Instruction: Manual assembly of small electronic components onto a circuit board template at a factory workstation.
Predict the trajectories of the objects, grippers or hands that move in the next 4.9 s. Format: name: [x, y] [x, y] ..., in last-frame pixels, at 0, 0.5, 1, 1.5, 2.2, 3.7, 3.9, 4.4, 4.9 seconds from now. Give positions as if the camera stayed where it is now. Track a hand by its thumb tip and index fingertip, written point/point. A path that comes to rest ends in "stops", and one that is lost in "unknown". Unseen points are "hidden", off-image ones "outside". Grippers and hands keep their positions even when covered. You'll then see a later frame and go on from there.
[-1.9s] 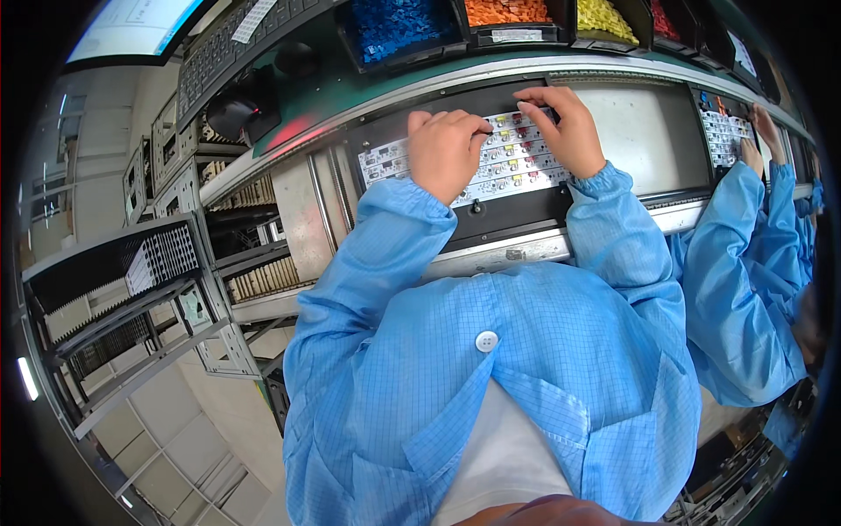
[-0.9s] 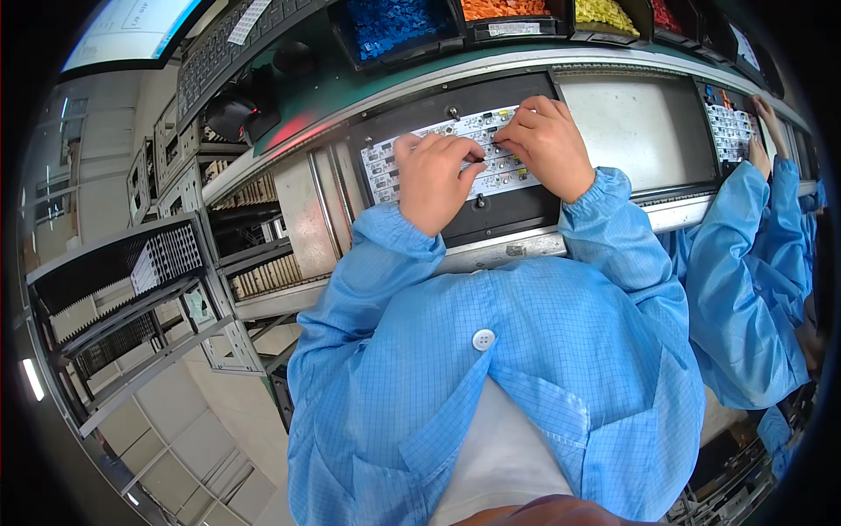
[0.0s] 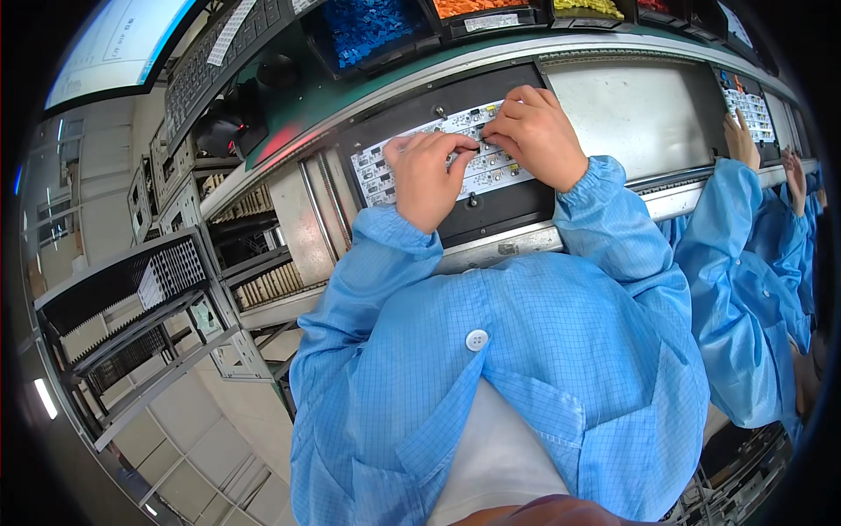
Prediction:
small blue component: hidden hidden hidden hidden hidden [437, 138] [432, 138] [417, 111] hidden
left hand: [469, 155]/[471, 150] [475, 155]/[475, 151] [491, 157]/[491, 154] [381, 48]/[371, 30] [377, 21]/[383, 12] [429, 144]/[444, 130] [428, 142]/[439, 132] [402, 125]/[408, 119] [405, 139]/[406, 134]
right hand: [495, 139]/[490, 130] [497, 141]/[493, 131] [508, 117]/[513, 109] outside unknown

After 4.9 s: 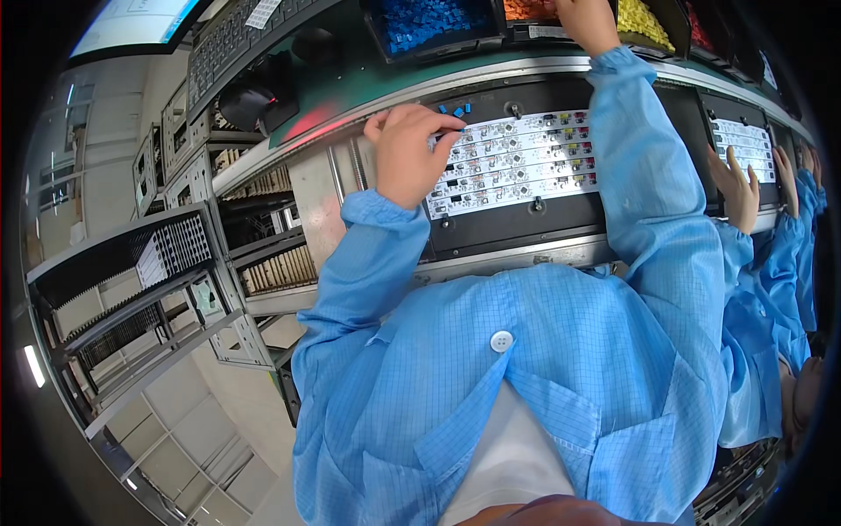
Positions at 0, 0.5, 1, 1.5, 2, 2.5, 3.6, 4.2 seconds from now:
small blue component: [468, 108] [468, 108] [468, 108] [469, 110] [459, 131] [475, 143] hidden [483, 145]
small orange component: hidden [526, 59] [510, 84] [483, 121] [482, 127] [494, 129] stops
small orange component: hidden hidden hidden hidden hidden hidden [508, 113] [494, 139]
left hand: [455, 135]/[456, 129] [460, 133]/[462, 133] [458, 134]/[463, 132] [467, 114]/[462, 108] [456, 138]/[455, 131] [468, 147]/[467, 143] [470, 142]/[469, 143] [462, 121]/[461, 111]
right hand: outside [541, 50]/[525, 47] [514, 85]/[504, 82] [491, 120]/[489, 112] [494, 128]/[489, 121] [528, 91]/[509, 79] [509, 118]/[504, 107] [498, 140]/[499, 136]

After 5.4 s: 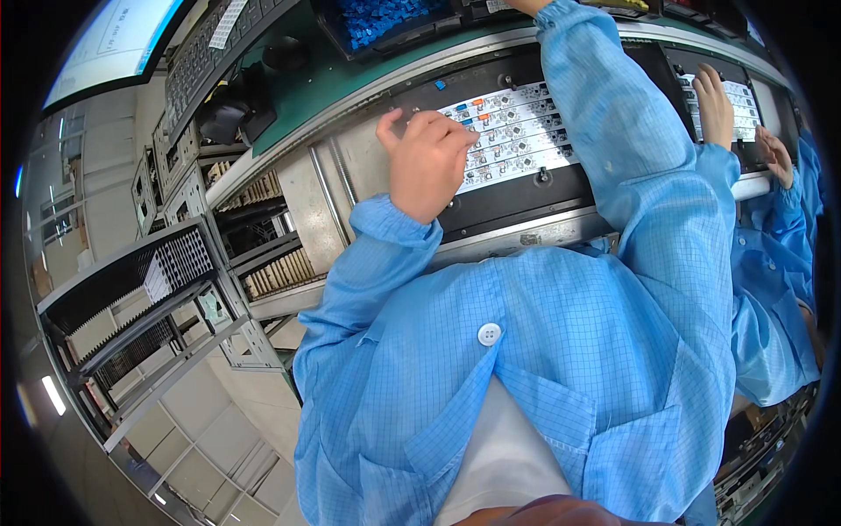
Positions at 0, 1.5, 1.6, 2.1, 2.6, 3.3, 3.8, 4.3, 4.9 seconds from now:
small blue component: [440, 85] [481, 151] [482, 150] [483, 151] hidden hidden [496, 151] stops
small orange component: hidden [511, 125] [515, 120] [493, 130] [490, 135] [502, 134] stops
left hand: [467, 144]/[471, 142] [478, 154]/[477, 151] [479, 153]/[477, 151] [479, 154]/[478, 153] [481, 168]/[487, 160] [483, 165]/[488, 159] [396, 17]/[392, 11] [392, 13]/[388, 13] [475, 116]/[479, 98]
right hand: outside [525, 120]/[525, 115] [526, 119]/[527, 117] [512, 128]/[509, 117] [507, 133]/[503, 123] [539, 110]/[536, 101] [540, 117]/[540, 108] [522, 144]/[517, 132] [525, 148]/[517, 140]

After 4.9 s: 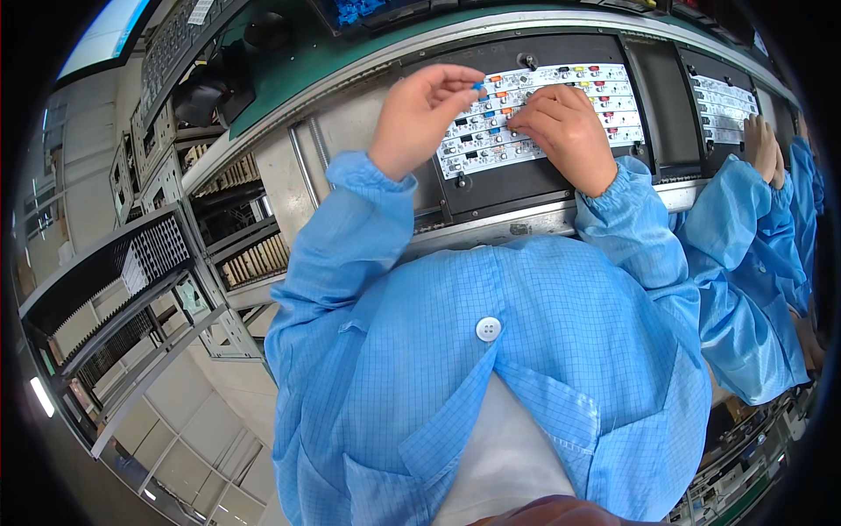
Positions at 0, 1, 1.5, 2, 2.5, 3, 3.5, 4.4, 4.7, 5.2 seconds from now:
small blue component: [477, 87] [487, 137] [500, 142] [511, 144] [511, 142] [512, 143] [514, 144] hidden hidden hidden
left hand: [473, 95]/[478, 77] [485, 147]/[488, 135] [495, 148]/[497, 142] [502, 150]/[507, 149] [503, 146]/[505, 146] [503, 157]/[512, 153] [452, 138]/[455, 126] [468, 166]/[469, 131] [337, 194]/[322, 180] [295, 316]/[283, 320]
right hand: [524, 131]/[517, 123] outside outside [540, 106]/[533, 88] [537, 132]/[534, 120] [539, 138]/[539, 128] [547, 144]/[538, 136] [464, 182]/[466, 172] [458, 162]/[459, 156] [376, 182]/[375, 174]

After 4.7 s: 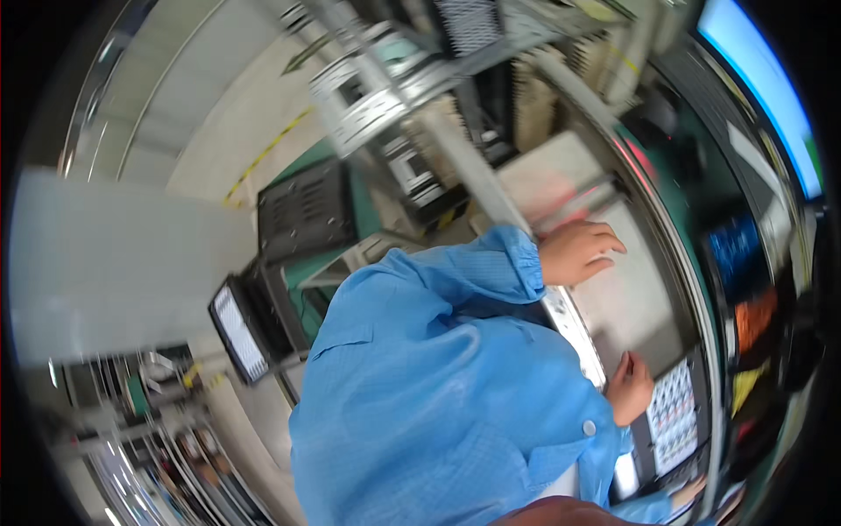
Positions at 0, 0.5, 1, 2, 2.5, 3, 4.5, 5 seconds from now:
black slotted carrier tray: [305, 208] [305, 208] [304, 209] [613, 226] [612, 236] [611, 245] [527, 240] [527, 240]
white circuit board panel: hidden hidden hidden hidden hidden outside [673, 216] [673, 212]
left hand: [608, 267]/[620, 252] [425, 204]/[418, 189] [341, 242]/[329, 215] [583, 293]/[615, 309] [537, 170]/[534, 137] [458, 11]/[461, 9] [618, 151]/[644, 149] [622, 146]/[644, 142]
right hand: [627, 356]/[630, 355] [602, 288]/[601, 280] [605, 293]/[596, 295] [632, 317]/[643, 296] [623, 322]/[637, 304] [632, 344]/[649, 331] [674, 287]/[671, 274] [672, 312]/[699, 288]

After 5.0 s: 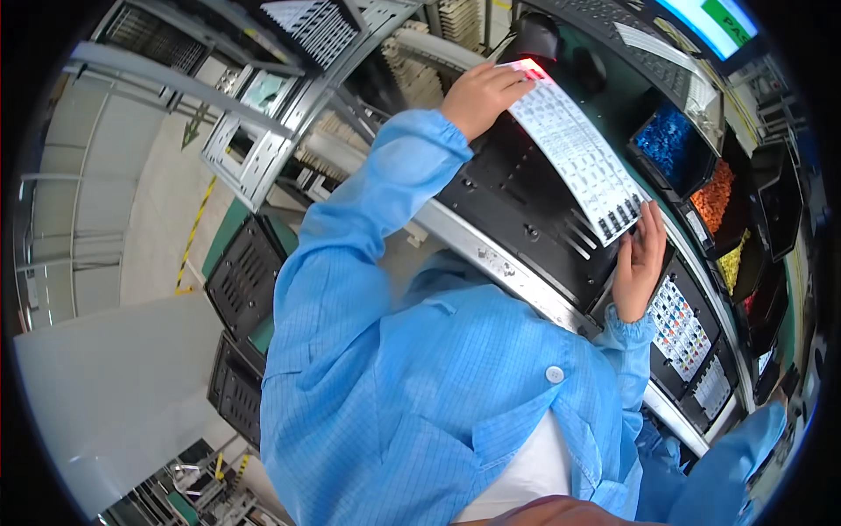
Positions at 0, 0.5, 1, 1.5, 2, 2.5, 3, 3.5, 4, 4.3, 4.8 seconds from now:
white circuit board panel: [578, 150] [596, 198] [572, 210] [432, 240] [432, 240] [432, 240] [432, 240] [432, 240] [432, 240] [432, 240] hidden
stack of black slotted trays: [238, 392] [238, 392] [238, 392] [238, 392] [238, 392] [248, 430] [284, 372] [247, 314] [242, 283] stops
black slotted carrier tray: hidden hidden hidden hidden hidden hidden [220, 415] [220, 415] [273, 417] [314, 448] [364, 485]
left hand: [511, 97]/[533, 83] [517, 131]/[527, 91] [496, 170]/[501, 160] [464, 190]/[469, 168] [261, 388]/[250, 396] [293, 446]/[296, 438] [312, 394]/[314, 381] [269, 350]/[272, 337] [294, 423]/[308, 433] [343, 464]/[349, 466] [322, 525]/outside
right hand: [627, 236]/[645, 202] [643, 279]/[647, 267] [616, 257]/[632, 242] [621, 247]/[627, 230] [483, 214]/[475, 197] [442, 200]/[430, 188] [307, 367]/[305, 338] [278, 303]/[274, 278] [327, 223]/[310, 212] [368, 204]/[348, 200] [374, 184]/[354, 183]

